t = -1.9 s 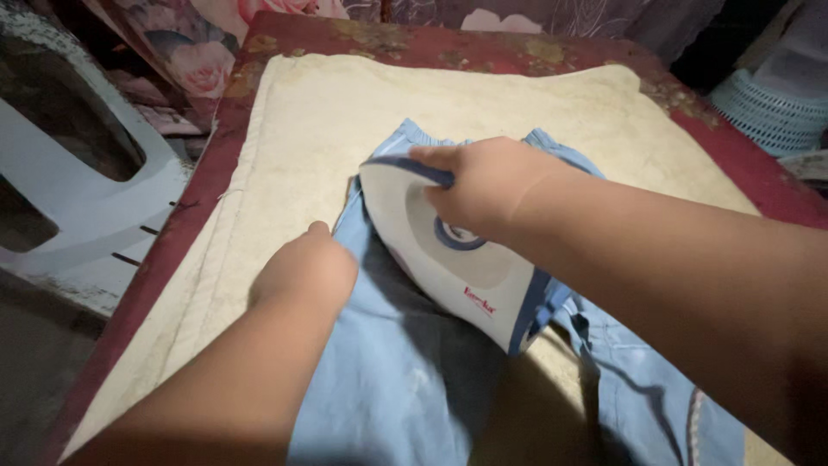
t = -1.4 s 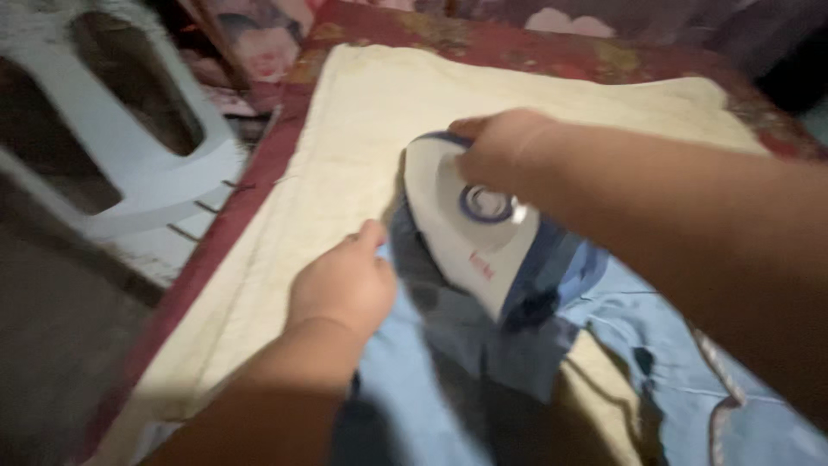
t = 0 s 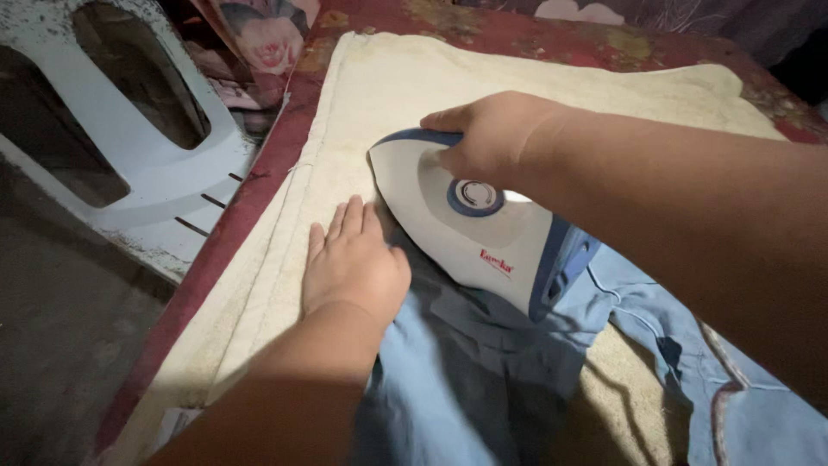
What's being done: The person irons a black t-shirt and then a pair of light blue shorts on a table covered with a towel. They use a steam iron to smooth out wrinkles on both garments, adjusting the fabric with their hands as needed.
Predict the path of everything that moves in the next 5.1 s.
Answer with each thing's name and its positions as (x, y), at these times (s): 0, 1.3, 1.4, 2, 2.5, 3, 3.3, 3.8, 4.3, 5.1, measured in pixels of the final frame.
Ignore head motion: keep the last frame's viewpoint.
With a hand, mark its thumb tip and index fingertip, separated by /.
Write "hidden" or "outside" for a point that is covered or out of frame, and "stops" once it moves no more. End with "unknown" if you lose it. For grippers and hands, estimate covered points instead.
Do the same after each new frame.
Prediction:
white and blue steam iron: (481, 220) (520, 287) (509, 259) (559, 372) (519, 311) (504, 334) (468, 294) (514, 374) (520, 396) (489, 450)
light blue shorts: (505, 334) (473, 446) (470, 416) (503, 443) outside outside outside outside outside outside
left hand: (390, 248)/(368, 203) (346, 328)/(333, 305) (347, 325)/(333, 302) (333, 331)/(316, 302) (307, 357)/(311, 332) (314, 356)/(310, 331) (314, 358)/(313, 333) (320, 355)/(315, 325) (306, 396)/(314, 380) (301, 426)/(295, 414)
right hand: (444, 166)/(428, 122) (493, 221)/(475, 174) (477, 197)/(460, 152) (531, 289)/(506, 222) (484, 249)/(458, 190) (453, 271)/(429, 206) (420, 240)/(404, 180) (461, 301)/(439, 233) (475, 308)/(464, 241) (443, 356)/(440, 274)

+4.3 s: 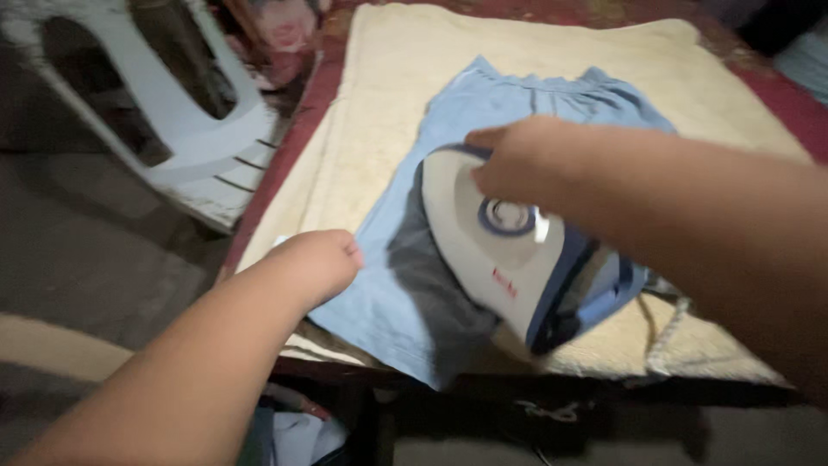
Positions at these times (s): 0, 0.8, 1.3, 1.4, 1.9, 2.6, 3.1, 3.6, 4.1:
white and blue steam iron: (515, 243) (494, 263) (446, 226) (453, 241) (460, 261) (472, 332) (480, 326) (443, 295) (466, 379)
light blue shorts: (420, 246) (525, 128) (407, 302) (398, 301) (523, 120) (536, 147) stops
left hand: (354, 261)/(357, 257) (357, 270)/(351, 263) (343, 262)/(337, 249) (339, 260)/(336, 248) (332, 267)/(334, 256) (322, 286)/(320, 261) (311, 295)/(315, 253) (309, 294)/(295, 239) (312, 297)/(303, 244)
right hand: (481, 175)/(470, 136) (461, 191)/(454, 149) (416, 177)/(387, 131) (418, 185)/(400, 139) (415, 212)/(395, 164) (440, 263)/(431, 207) (450, 262)/(424, 199) (401, 247)/(371, 188) (422, 314)/(399, 243)

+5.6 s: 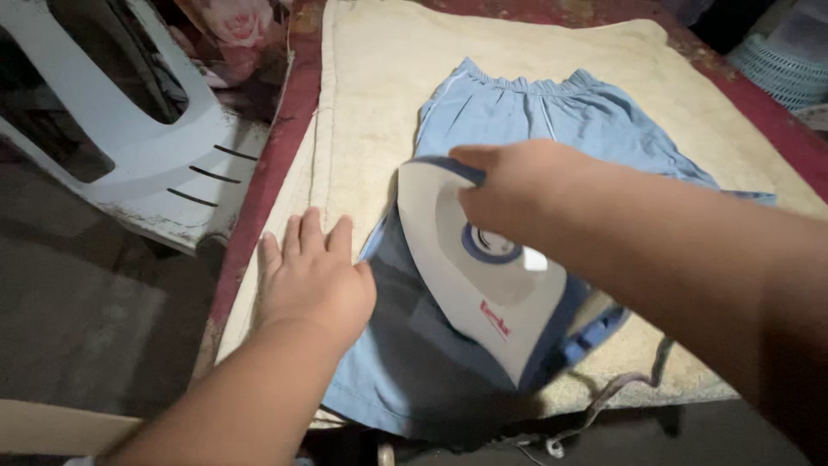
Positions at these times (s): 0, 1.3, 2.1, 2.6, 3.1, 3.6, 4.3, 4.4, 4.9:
white and blue steam iron: (495, 268) (462, 198) (479, 174) (522, 209) (487, 162) (508, 168) (506, 150) (483, 138) (538, 168)
left hand: (361, 266)/(341, 213) (352, 221)/(343, 183) (371, 216)/(349, 178) (393, 177)/(369, 145) (387, 183)/(366, 150) (416, 148)/(389, 132) (409, 163)/(392, 137) (408, 165)/(387, 134) (425, 139)/(394, 134)
right hand: (470, 198)/(455, 149) (440, 137)/(419, 98) (461, 116)/(437, 84) (513, 146)/(485, 103) (474, 103)/(454, 64) (501, 111)/(480, 76) (478, 99)/(460, 69) (460, 85)/(445, 55) (528, 108)/(516, 76)

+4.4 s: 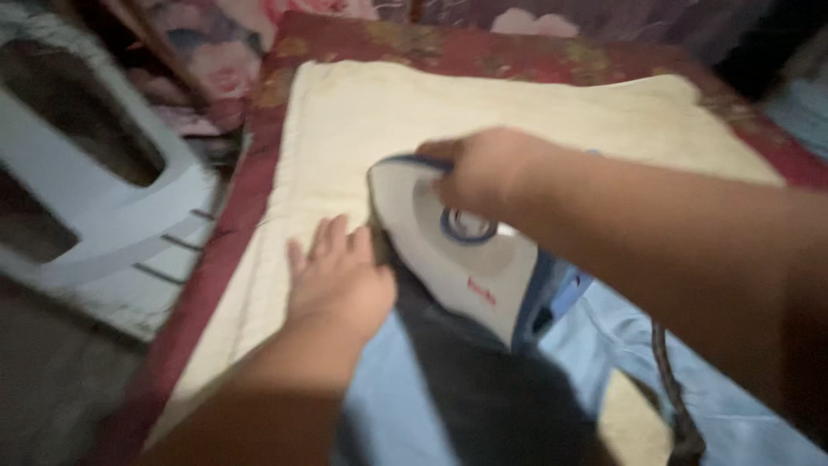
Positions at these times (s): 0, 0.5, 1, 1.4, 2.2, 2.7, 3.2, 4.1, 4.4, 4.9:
white and blue steam iron: (471, 249) (543, 299) (540, 217) (592, 284) (616, 293) (603, 230) (732, 305) (721, 298) (706, 254) (813, 333)
light blue shorts: (479, 356) (479, 356) (479, 356) (479, 356) (479, 356) (479, 356) (479, 356) (634, 291) (640, 296) (653, 293)
left hand: (383, 270)/(362, 229) (403, 243)/(370, 230) (419, 252)/(374, 229) (415, 255)/(368, 235) (405, 249)/(364, 232) (410, 247)/(371, 226) (437, 236)/(422, 194) (506, 208)/(503, 194) (510, 215)/(510, 192) (528, 205)/(494, 186)
right hand: (441, 191)/(426, 148) (523, 228)/(511, 178) (538, 155)/(524, 126) (579, 212)/(563, 173) (601, 230)/(584, 178) (597, 172)/(581, 141) (704, 247)/(685, 194) (707, 229)/(680, 180) (682, 194)/(660, 152) (794, 264)/(759, 212)

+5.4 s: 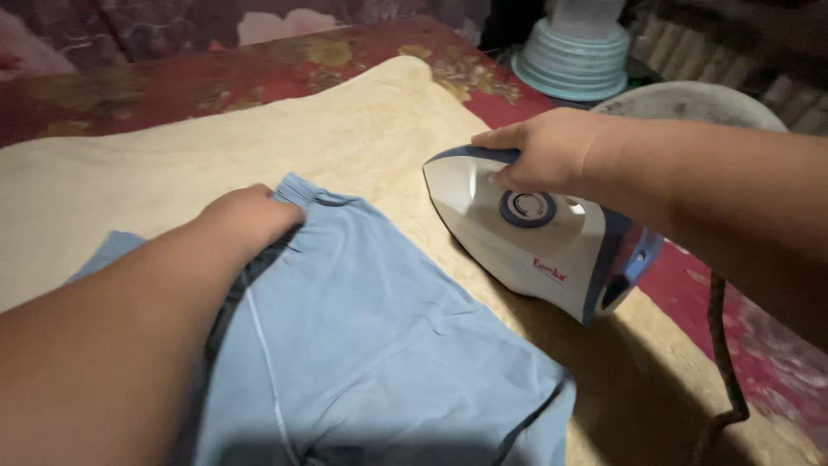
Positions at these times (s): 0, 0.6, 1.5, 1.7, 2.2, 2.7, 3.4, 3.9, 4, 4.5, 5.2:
white and blue steam iron: (537, 230) (516, 239) (516, 239) (516, 239) (516, 239) (516, 239) (516, 239) (516, 239) (516, 239) (516, 239) (576, 246)
light blue shorts: (323, 356) hidden hidden hidden hidden hidden outside outside outside outside outside
left hand: (294, 223)/(274, 222) (271, 23)/(315, 70) unknown
right hand: (503, 185)/(480, 140) (323, 113)/(297, 104) outside unknown

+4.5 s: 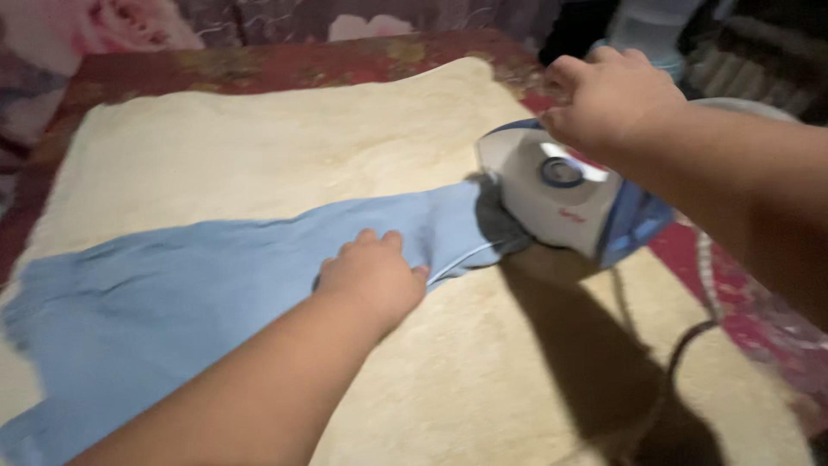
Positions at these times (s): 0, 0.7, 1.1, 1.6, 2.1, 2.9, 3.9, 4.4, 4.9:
white and blue steam iron: (569, 192) (605, 207) (621, 226) (577, 265) (540, 253) (543, 286) (489, 240) (465, 290) (449, 279)
light blue shorts: (220, 304) (416, 260) (355, 280) (256, 295) (236, 315) (236, 315) (236, 315) (226, 341) (205, 348)
left hand: (427, 275)/(404, 248) (506, 223)/(499, 226) (494, 228)/(497, 226) (404, 278)/(374, 234) (407, 284)/(377, 237) (407, 284)/(376, 240) (227, 281)/(197, 251) (117, 294)/(73, 301) (71, 292)/(71, 299)
right hand: (547, 127)/(551, 85) (604, 176)/(574, 121) (605, 186)/(566, 129) (554, 210)/(516, 163) (539, 204)/(507, 158) (539, 243)/(501, 182) (480, 199)/(442, 152) (470, 247)/(423, 187) (445, 227)/(409, 174)

